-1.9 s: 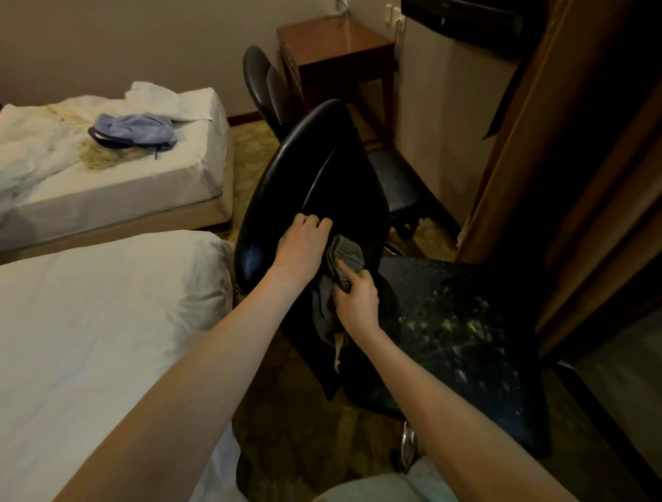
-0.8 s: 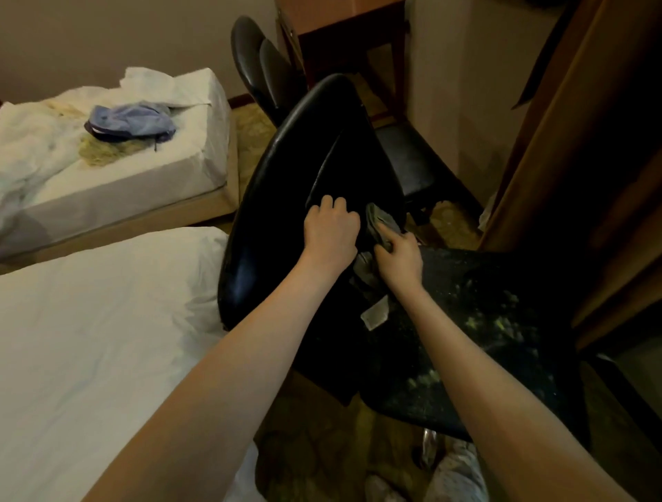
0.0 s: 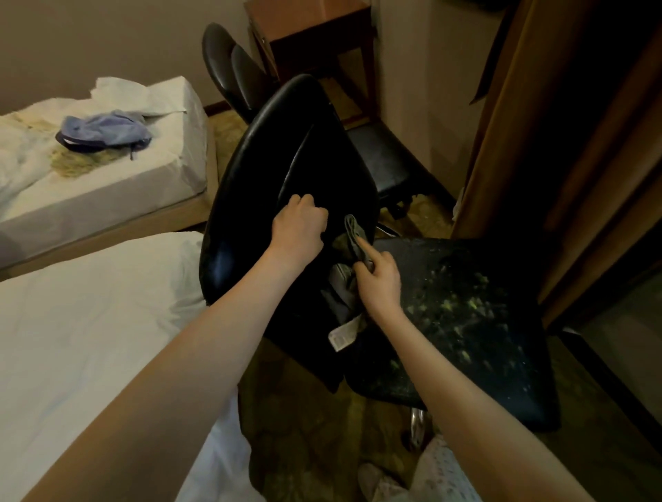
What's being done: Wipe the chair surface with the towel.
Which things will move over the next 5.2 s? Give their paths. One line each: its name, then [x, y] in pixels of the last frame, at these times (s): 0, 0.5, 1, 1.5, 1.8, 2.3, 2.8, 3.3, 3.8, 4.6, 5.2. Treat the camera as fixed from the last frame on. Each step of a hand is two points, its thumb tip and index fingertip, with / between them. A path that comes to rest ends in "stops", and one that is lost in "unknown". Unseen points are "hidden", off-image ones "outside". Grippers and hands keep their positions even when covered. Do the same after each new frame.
gray striped towel: [346, 264] [370, 314] [310, 283] [372, 331] [338, 302] [386, 281] [357, 256] [360, 208] [401, 213] [387, 194] [407, 240]
left hand: [312, 226]/[323, 215] [295, 266]/[304, 254] [274, 294]/[282, 271] [298, 290]/[313, 269] [309, 289]/[321, 274] [351, 255]/[363, 236] [333, 244]/[334, 234] [355, 229]/[351, 224] [366, 195]/[358, 175] [364, 191]/[357, 170] [376, 302]/[369, 276]
right hand: [359, 258]/[360, 232] [380, 302]/[379, 287] [301, 307]/[303, 264] [386, 324]/[385, 305] [342, 304]/[343, 276] [402, 267]/[396, 248] [356, 264]/[356, 242] [363, 217]/[363, 193] [407, 204]/[398, 189] [394, 183]/[390, 167] [412, 225]/[406, 213]

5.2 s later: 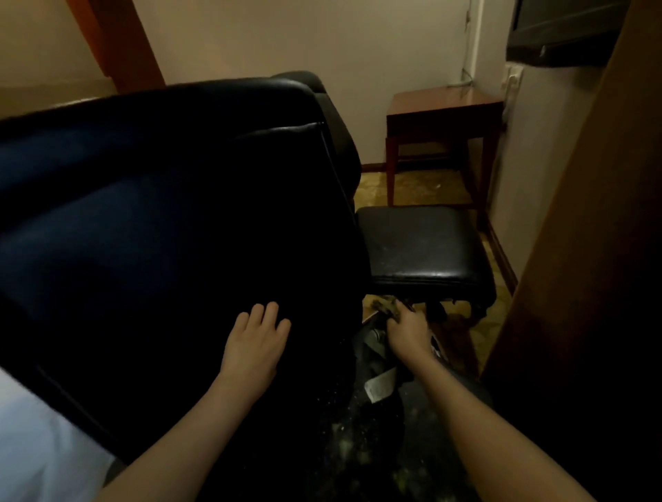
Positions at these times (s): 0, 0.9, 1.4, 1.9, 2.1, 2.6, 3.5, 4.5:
gray striped towel: [378, 336] [355, 308] [314, 337] [265, 348] [264, 390] [177, 342] [147, 382] outside
left hand: [257, 396]/[268, 352] [223, 424]/[232, 405] [187, 458]/[183, 438] [178, 438]/[169, 413] [227, 436]/[221, 387] [142, 373]/[142, 345] [84, 434]/[85, 389] outside/[201, 490]
right hand: [390, 317]/[395, 299] [358, 291]/[354, 267] [317, 359]/[293, 338] [250, 369]/[231, 337] [282, 414]/[248, 406] [209, 341]/[187, 307] [191, 366]/[161, 331] outside/[192, 497]

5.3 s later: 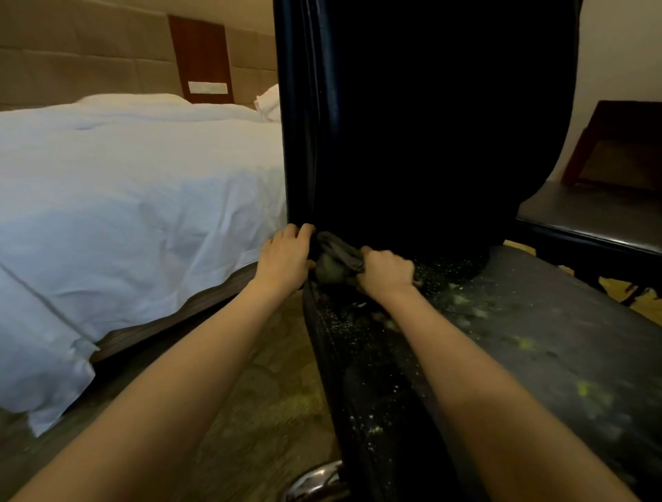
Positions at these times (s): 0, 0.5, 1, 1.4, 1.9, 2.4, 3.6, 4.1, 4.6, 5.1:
gray striped towel: [337, 261] [354, 259] [317, 295] [299, 312] [313, 337] [356, 282] [395, 311] [368, 330] [360, 342] [348, 363]
black swivel chair with stained seat: [424, 267] [400, 268] [398, 278] [396, 283] [392, 286] [389, 285] [409, 303] [395, 316] stops
left hand: [310, 257]/[310, 224] [297, 270]/[301, 263] [292, 275]/[290, 277] [274, 273]/[276, 268] [285, 276]/[294, 276] [281, 282]/[290, 279] [333, 305]/[338, 289] [354, 355]/[372, 293] [342, 355]/[347, 330] [329, 336]/[345, 332]
right hand: [363, 267]/[365, 249] [360, 267]/[365, 241] [332, 303]/[322, 287] [319, 316]/[307, 311] [335, 334]/[321, 327] [371, 298]/[373, 275] [411, 327]/[412, 307] [381, 331]/[384, 298] [381, 356]/[358, 323] [378, 373]/[340, 336]

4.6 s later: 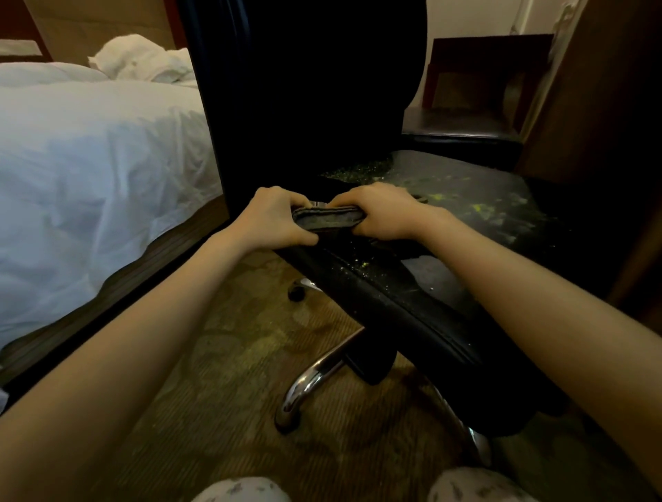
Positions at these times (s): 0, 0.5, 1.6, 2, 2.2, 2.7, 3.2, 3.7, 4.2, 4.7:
gray striped towel: [328, 218] [326, 233] [379, 286] [395, 214] [388, 221] [398, 226] [393, 275] [396, 352] [409, 359] [416, 211]
left hand: [317, 232]/[314, 213] [305, 210]/[315, 209] [331, 218]/[316, 232] [324, 215]/[316, 229] [337, 199]/[331, 214] [357, 212]/[362, 198] [374, 221]/[377, 227] [340, 231]/[343, 242] [362, 236]/[365, 246] [336, 217]/[338, 225]
right hand: [348, 223]/[321, 205] [353, 229]/[312, 214] [408, 259]/[371, 286] [423, 208]/[387, 196] [417, 218]/[373, 194] [430, 224]/[386, 208] [435, 248]/[370, 256] [414, 324]/[364, 346] [420, 317]/[379, 348] [438, 201]/[420, 186]

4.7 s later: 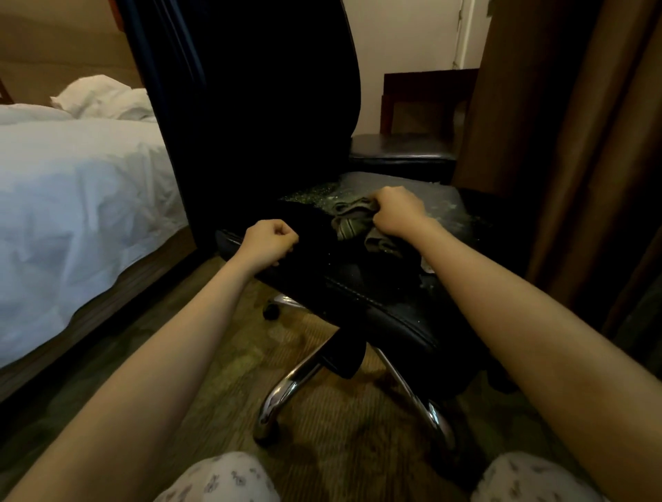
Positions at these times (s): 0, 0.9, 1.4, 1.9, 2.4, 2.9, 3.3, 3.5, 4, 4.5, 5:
gray striped towel: [362, 223] [327, 221] [323, 226] [337, 248] [446, 264] [367, 245] [412, 276] [461, 284] [338, 311] [333, 330] [503, 287]
black swivel chair with stained seat: [312, 205] [297, 196] [284, 182] [273, 183] [268, 181] [272, 188] [271, 194] [270, 193] [270, 195] [275, 194] [278, 194]
left hand: [293, 232]/[295, 238] [288, 223]/[299, 218] [279, 236]/[293, 232] [282, 242]/[280, 239] [303, 238]/[312, 237] [343, 266]/[337, 264] [342, 266]/[335, 263] [343, 265]/[333, 261] [337, 263]/[339, 260] stops
right hand: [379, 213]/[365, 202] [345, 208]/[326, 190] [324, 224]/[326, 207] [336, 242]/[350, 221] [434, 273]/[457, 261] [343, 276]/[370, 245] [392, 305]/[415, 278] [458, 291]/[499, 266] [327, 355]/[328, 313] [325, 359]/[335, 319] [494, 292]/[533, 259]

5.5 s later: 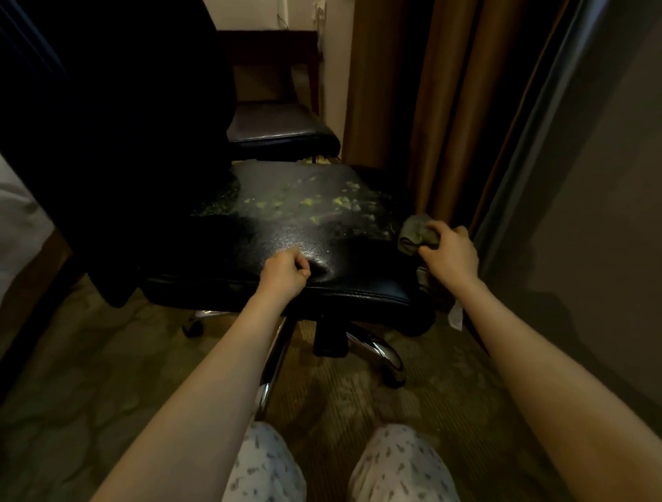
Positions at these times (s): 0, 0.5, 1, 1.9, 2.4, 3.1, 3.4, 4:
gray striped towel: [420, 240] [380, 226] [286, 248] [230, 236] [245, 220] [290, 219] [204, 225] [263, 242]
black swivel chair with stained seat: [225, 210] [229, 200] [252, 196] [249, 184] [246, 186] stops
left hand: [304, 272]/[308, 270] [269, 274]/[274, 274] [219, 270]/[222, 270] [205, 260]/[187, 254] [196, 259]/[195, 258] [215, 269]/[213, 250] [219, 268]/[215, 251] [216, 268]/[212, 256]
right hand: [422, 245]/[429, 220] [381, 235]/[383, 209] [285, 253]/[278, 224] [237, 238]/[231, 215] [248, 223]/[247, 195] [292, 218]/[293, 202] [210, 231]/[196, 210] [266, 241]/[263, 209]

